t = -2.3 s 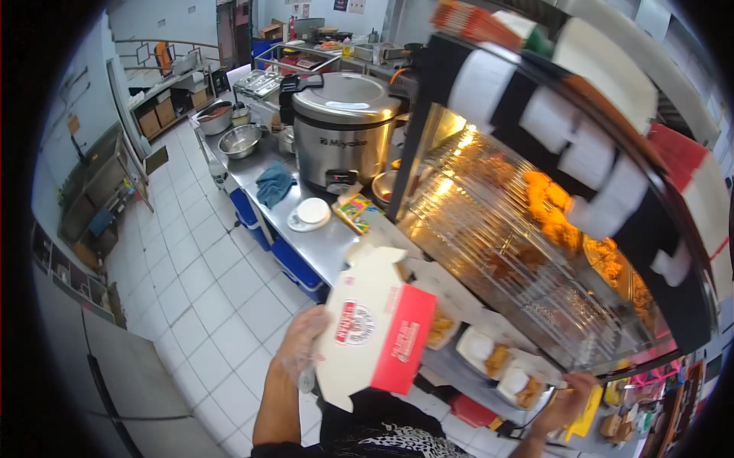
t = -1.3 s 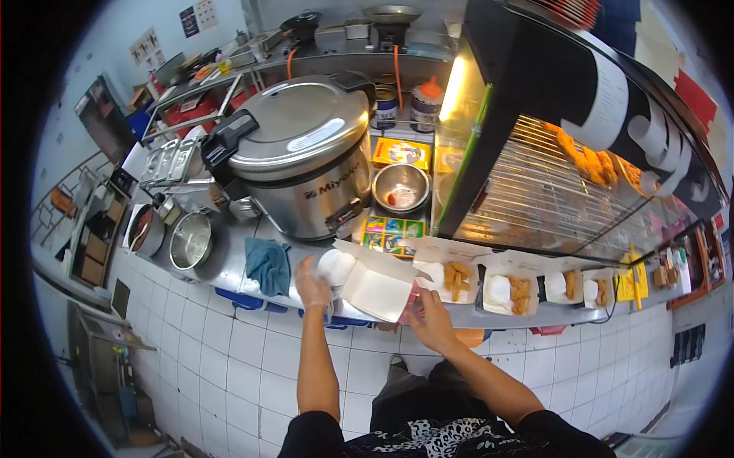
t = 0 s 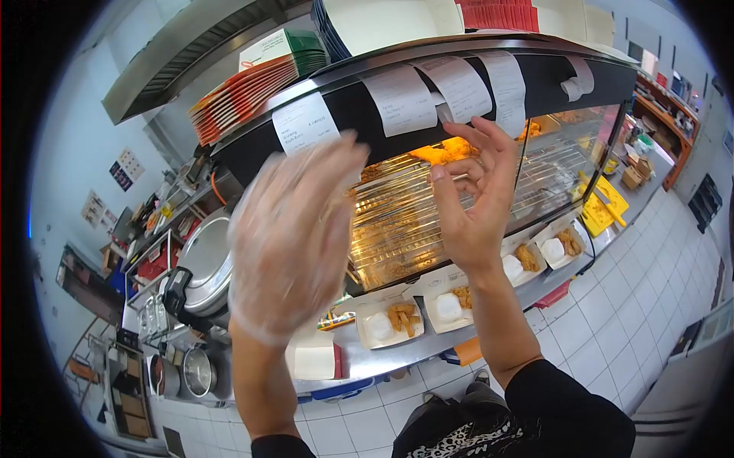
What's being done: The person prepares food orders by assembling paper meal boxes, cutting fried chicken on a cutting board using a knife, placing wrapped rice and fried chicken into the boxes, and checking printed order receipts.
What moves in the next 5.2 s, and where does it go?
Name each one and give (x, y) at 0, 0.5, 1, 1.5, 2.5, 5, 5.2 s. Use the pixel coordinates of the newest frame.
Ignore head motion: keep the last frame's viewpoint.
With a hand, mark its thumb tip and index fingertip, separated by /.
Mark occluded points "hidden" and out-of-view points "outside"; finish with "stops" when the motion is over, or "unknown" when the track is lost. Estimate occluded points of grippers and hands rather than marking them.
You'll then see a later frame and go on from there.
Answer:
long curled order receipt: (461, 89) (461, 89) (461, 89) (498, 296) (585, 291) hidden (466, 149)
left hand: (334, 208)/(355, 157) (367, 130)/(381, 90) (390, 113)/(394, 80) (367, 126)/(371, 88) (506, 275)/(502, 269) unknown
right hand: (439, 169)/(476, 122) (422, 196)/(442, 154) (459, 263)/(461, 252) (474, 320)/(481, 302) (524, 300)/(531, 269) unknown

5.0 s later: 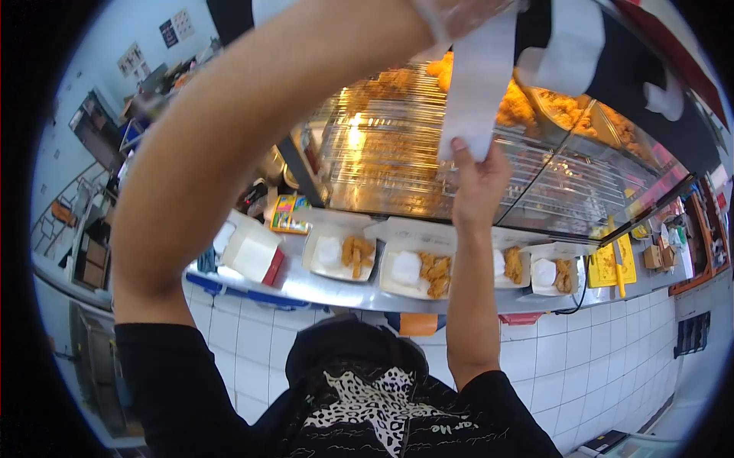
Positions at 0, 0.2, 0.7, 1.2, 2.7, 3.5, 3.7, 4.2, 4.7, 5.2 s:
long curled order receipt: hidden (494, 69) (513, 91) (502, 84) outside stops

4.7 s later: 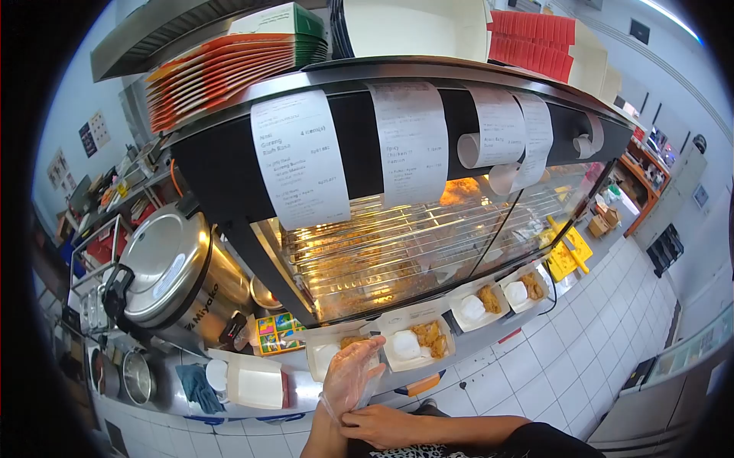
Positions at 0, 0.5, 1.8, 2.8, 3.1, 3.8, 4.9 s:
fried chicken piece: hidden hidden hidden hidden hidden (493, 166) (543, 217)
sliding glass warmer door: (533, 218) (533, 218) (510, 212) (499, 228) stops
left hand: (357, 345)/(374, 347) (366, 348)/(374, 353) (469, 348)/(484, 338) (544, 235)/(531, 215) (551, 250)/(545, 228) (501, 180)/(484, 164) (547, 227)/(548, 207)
right hand: (363, 437)/(345, 430) (357, 433)/(344, 423) (558, 227)/(561, 218) (566, 302)/(567, 294) (560, 307)/(560, 300) (546, 322)/(545, 316) (549, 320)/(548, 314)

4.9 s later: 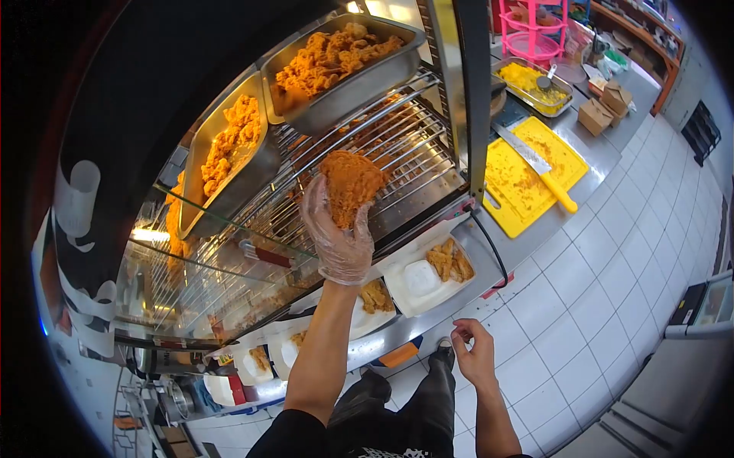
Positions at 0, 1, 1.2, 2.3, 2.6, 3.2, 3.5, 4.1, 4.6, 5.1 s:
fried chicken piece: (351, 185) (246, 396) (217, 400) (230, 387) stops
wrapped rice portion: hidden hidden hidden hidden hidden hidden (243, 400) (241, 421) (240, 443) (220, 381)
blue cooler lid: hidden hidden (241, 404) (241, 404) (241, 404) (230, 401) (224, 411) (226, 412) stops
left hand: (364, 203)/(322, 178) (220, 413)/(242, 390) (214, 405)/(212, 400) outside (225, 432)/(228, 434) (214, 403)/(219, 403) (203, 414)/(204, 409) (205, 414)/(210, 409) (227, 418)/(223, 415) (255, 449)/(262, 448)
right hand: (455, 335)/(457, 324) (319, 409)/(314, 402) (280, 413)/(276, 405) (239, 451)/(241, 448) (254, 443)/(256, 440) (243, 430)/(242, 427) (239, 403)/(238, 401) (235, 402)/(236, 397) (233, 447)/(231, 441) (213, 392)/(214, 386)

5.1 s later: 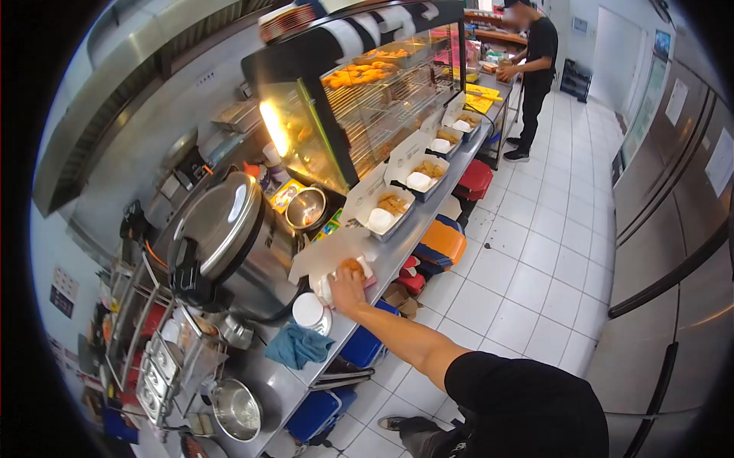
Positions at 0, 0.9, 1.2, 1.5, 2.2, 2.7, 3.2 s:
printed order receipt: (344, 40) (344, 40) (325, 37) (461, 192) (524, 71) (507, 71) (504, 75)
left hand: (372, 448)/(376, 447) (371, 315)/(371, 318) (371, 275)/(370, 280) (416, 230)/(413, 237) (502, 146)/(501, 152) (512, 131)/(512, 138) (491, 70)/(486, 70)
right hand: (328, 292)/(332, 277) (330, 128)/(338, 113) (338, 54)/(345, 39) (472, 193)/(460, 187) (526, 73)/(523, 65) (511, 72)/(506, 67) (509, 76)/(504, 72)

